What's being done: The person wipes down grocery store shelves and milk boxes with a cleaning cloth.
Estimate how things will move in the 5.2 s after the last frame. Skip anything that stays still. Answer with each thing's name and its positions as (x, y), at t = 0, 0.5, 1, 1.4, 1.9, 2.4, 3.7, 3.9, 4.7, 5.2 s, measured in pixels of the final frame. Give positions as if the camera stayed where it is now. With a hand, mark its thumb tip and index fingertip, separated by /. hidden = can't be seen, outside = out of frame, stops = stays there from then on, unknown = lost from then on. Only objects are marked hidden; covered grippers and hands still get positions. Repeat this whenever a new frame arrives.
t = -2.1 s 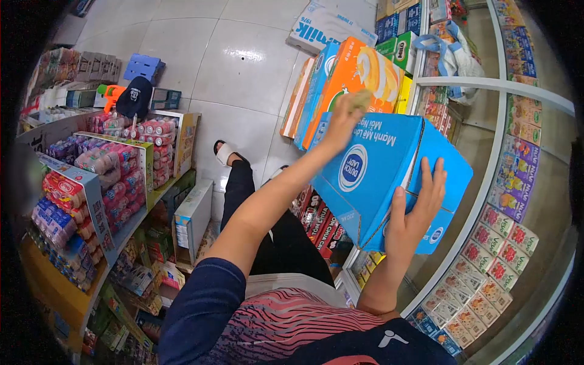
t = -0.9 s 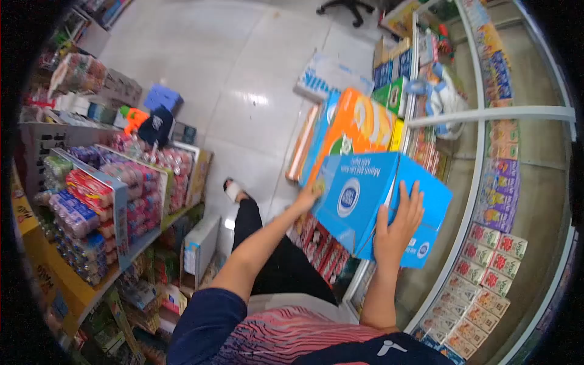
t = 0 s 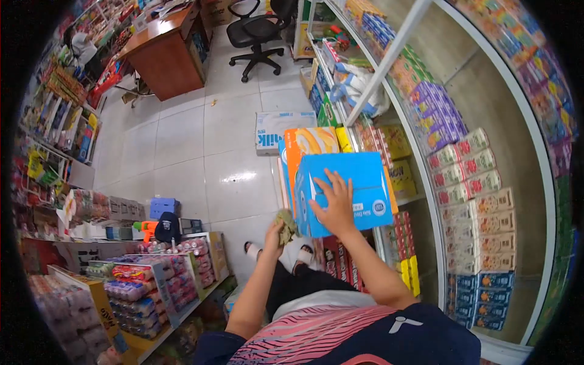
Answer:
olive green cleaning cloth: (287, 225) (331, 229) (330, 214) (333, 169) (371, 191) (376, 171) (382, 182) (359, 204) (358, 212) (368, 172)
left hand: (283, 221)/(286, 216) (302, 209)/(307, 201) (334, 142)/(324, 144) (325, 142)/(313, 152) (356, 197)/(371, 182) (350, 198)/(363, 187) (465, 237)/(463, 234) (469, 241)/(470, 237) (366, 197)/(373, 182) (367, 195)/(373, 181)
right hand: (315, 202)/(320, 179) (345, 217)/(344, 205) (330, 232)/(331, 224) (340, 175)/(339, 164) (370, 186)/(367, 176) (378, 164)/(374, 154) (383, 178)/(379, 165) (358, 199)/(354, 193) (359, 207)/(353, 201) (366, 176)/(362, 166)

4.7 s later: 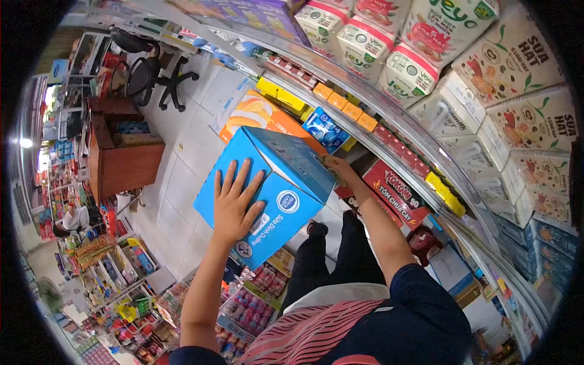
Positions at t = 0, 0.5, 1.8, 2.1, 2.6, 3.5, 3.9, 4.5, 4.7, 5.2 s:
olive green cleaning cloth: (327, 164) (282, 130) (335, 184) (322, 194) (317, 208) (253, 238) (254, 245) (228, 193) (256, 147) (242, 213)
left hand: (263, 201)/(261, 173) (262, 199)/(260, 171) (261, 198)/(254, 172) (258, 197)/(253, 173) (259, 200)/(250, 176) (228, 193)/(231, 173) (203, 195)/(201, 167) (180, 203)/(182, 173) (179, 206)/(178, 175) (191, 208)/(194, 177)
right hand: (320, 160)/(314, 155) (280, 141)/(271, 130) (337, 190)/(344, 174) (333, 184)/(328, 176) (311, 211)/(321, 196) (242, 236)/(245, 216) (238, 241)/(234, 219) (214, 197)/(199, 174) (229, 156)/(224, 131) (225, 231)/(219, 212)

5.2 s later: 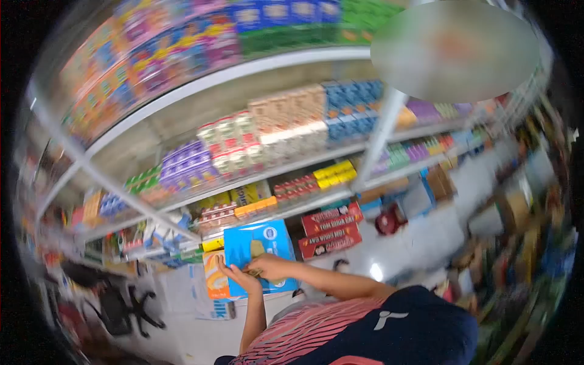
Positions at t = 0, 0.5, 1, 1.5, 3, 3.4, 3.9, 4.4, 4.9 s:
olive green cleaning cloth: (256, 255) (372, 245) (434, 214) (438, 186) (517, 151) (518, 150) (526, 140) (523, 122) (511, 110)
left hand: (231, 264)/(220, 256) (377, 239)/(374, 218) (434, 207)/(431, 199) (439, 178)/(436, 174) (515, 149)/(514, 149) (517, 148)/(515, 147) (524, 136)/(523, 137) (523, 125)/(520, 122) (513, 113)/(510, 109)
right hand: (259, 277)/(247, 271) (375, 231)/(373, 220) (544, 212)/(548, 200) (542, 154)/(543, 151) (519, 151)/(519, 151) (521, 152)/(521, 152) (529, 143)/(530, 143) (525, 123)/(525, 122) (534, 107)/(533, 105)

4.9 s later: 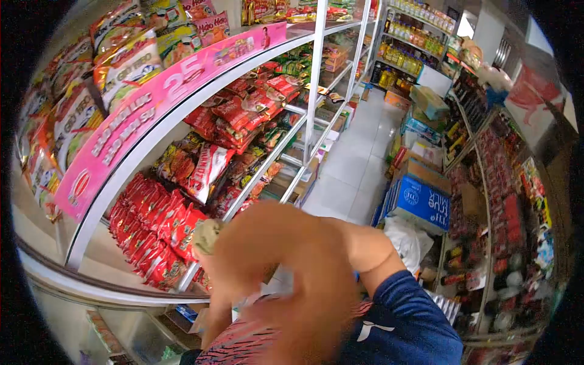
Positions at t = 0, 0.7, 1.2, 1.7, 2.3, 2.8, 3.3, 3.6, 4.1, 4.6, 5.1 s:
olive green cleaning cloth: (206, 237) (208, 201) (141, 221) (208, 75) (222, 62) (99, 153) (110, 139) (73, 151) (136, 109) (192, 61) (222, 50)
left hand: (219, 245)/(199, 234) (217, 210)/(194, 209) (145, 216)/(125, 229) (208, 89)/(200, 68) (237, 71)/(231, 53) (117, 153)/(100, 138) (94, 187)/(79, 166) (64, 232)/(52, 222) (60, 193)/(58, 204) (55, 214)/(48, 222) (59, 203)/(53, 209)
right hand: (244, 319)/(217, 302) (249, 151)/(226, 145) (325, 114)/(324, 113) (304, 90)/(304, 86) (382, 71)/(378, 72) (381, 71)/(379, 71) (150, 180)/(130, 171) (87, 198)/(75, 192) (134, 107)/(123, 100) (187, 76)/(177, 64) (210, 64)/(221, 35)

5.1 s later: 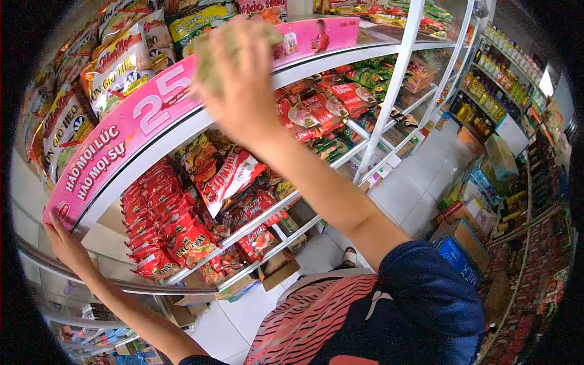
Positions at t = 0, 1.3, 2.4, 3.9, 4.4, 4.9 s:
olive green cleaning cloth: (228, 55) (58, 184) (245, 214) (304, 164) (320, 153) (333, 150)
left hand: (51, 213)/(51, 208) (49, 244)/(42, 214) (252, 250)/(236, 236) (280, 221)/(273, 209) (291, 209)/(284, 201) (302, 199)/(288, 193)
right hand: (207, 78)/(225, 30) (71, 221)/(47, 204) (246, 228)/(237, 223) (304, 174)/(301, 171) (321, 165)/(316, 157) (330, 150)/(324, 142)

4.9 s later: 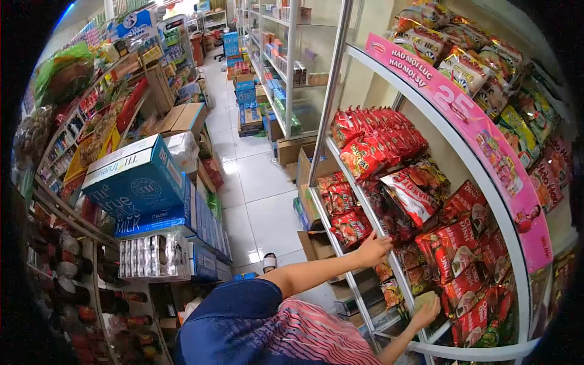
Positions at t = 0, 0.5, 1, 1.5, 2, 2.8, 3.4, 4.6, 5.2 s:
olive green cleaning cloth: (425, 302) (419, 306) (288, 197) (218, 163) (231, 104) (214, 69) (203, 63) (213, 42) (232, 32)
left hand: (387, 259)/(395, 248) (397, 268)/(405, 258) (290, 192)/(293, 190) (206, 162)/(210, 163) (225, 102)/(223, 103) (210, 65)/(210, 67) (195, 62)/(196, 64) (212, 42)/(211, 42) (224, 35)/(224, 36)
right hand: (426, 297)/(434, 293) (426, 304)/(424, 300) (295, 198)/(299, 187) (217, 158)/(217, 157) (235, 101)/(236, 101) (218, 66)/(218, 67) (208, 61)/(208, 63) (214, 40)/(215, 38) (231, 32)/(232, 31)

